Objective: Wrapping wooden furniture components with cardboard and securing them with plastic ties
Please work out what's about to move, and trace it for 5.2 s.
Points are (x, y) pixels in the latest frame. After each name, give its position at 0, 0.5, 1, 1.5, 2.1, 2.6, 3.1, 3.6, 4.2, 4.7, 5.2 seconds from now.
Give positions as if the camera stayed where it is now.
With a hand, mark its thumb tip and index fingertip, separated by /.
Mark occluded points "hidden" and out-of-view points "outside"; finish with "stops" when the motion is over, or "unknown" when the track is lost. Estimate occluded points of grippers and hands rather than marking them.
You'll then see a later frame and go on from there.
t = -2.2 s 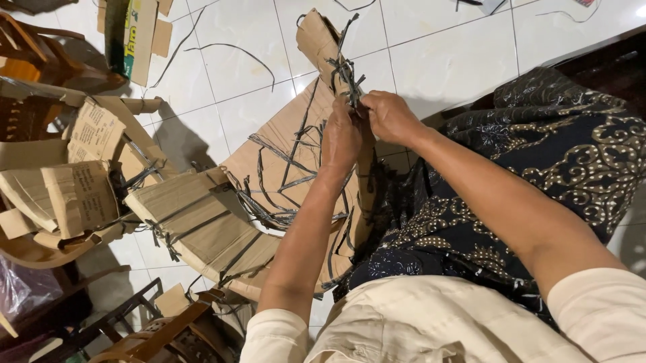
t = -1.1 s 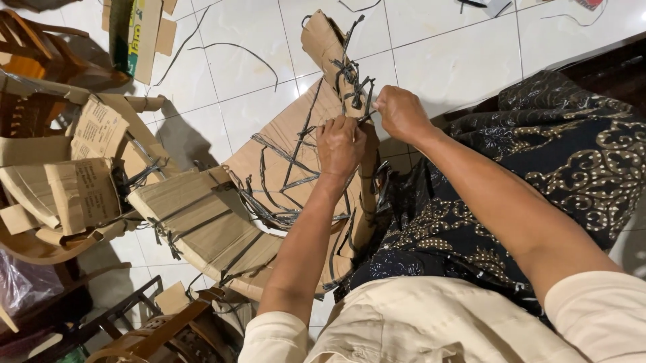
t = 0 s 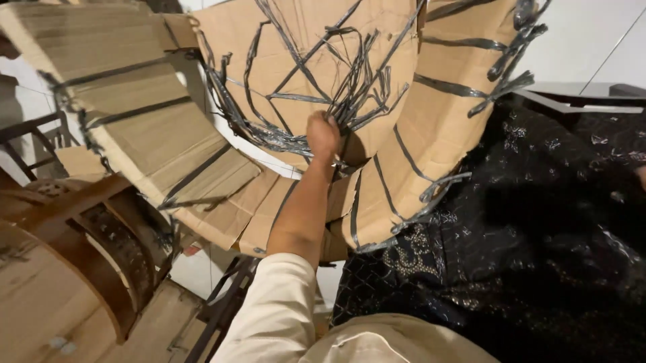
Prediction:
dark gray plastic tie: hidden hidden (348, 99) (317, 111) (419, 177) (369, 194) (333, 190) (343, 159) hidden hidden (419, 99)
left hand: (330, 117)/(325, 114) (323, 97)/(326, 101) (345, 109)/(346, 113) (308, 115)/(315, 112) (402, 178)/(409, 162) (332, 158)/(346, 177) (253, 128)/(273, 137) (312, 98)/(308, 98) (407, 110)/(397, 111) (384, 104)/(377, 101) (366, 105)/(360, 100)

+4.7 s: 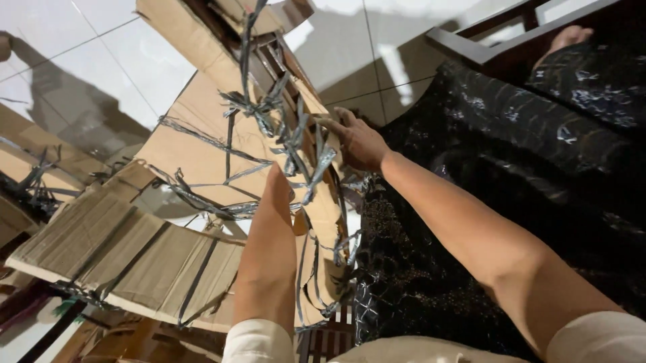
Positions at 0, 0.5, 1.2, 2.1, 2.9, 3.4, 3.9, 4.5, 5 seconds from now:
dark gray plastic tie: hidden (346, 133) (328, 233) (319, 229) (311, 201) (325, 229) (319, 214) (316, 214) (330, 232)
left hand: (325, 144)/(319, 142) (312, 150)/(306, 147) (273, 285)/(293, 285) (326, 233)/(331, 232) (297, 194)/(307, 198) (324, 231)/(315, 221) (308, 217)/(307, 222) (293, 219)/(301, 225) (295, 250)/(303, 262)
right hand: (341, 151)/(319, 125) (364, 163)/(344, 152) (377, 199)/(384, 198) (324, 238)/(312, 219) (330, 216)/(324, 211) (326, 237)/(320, 232) (329, 221)/(327, 212) (335, 206)/(333, 199) (386, 196)/(388, 200)

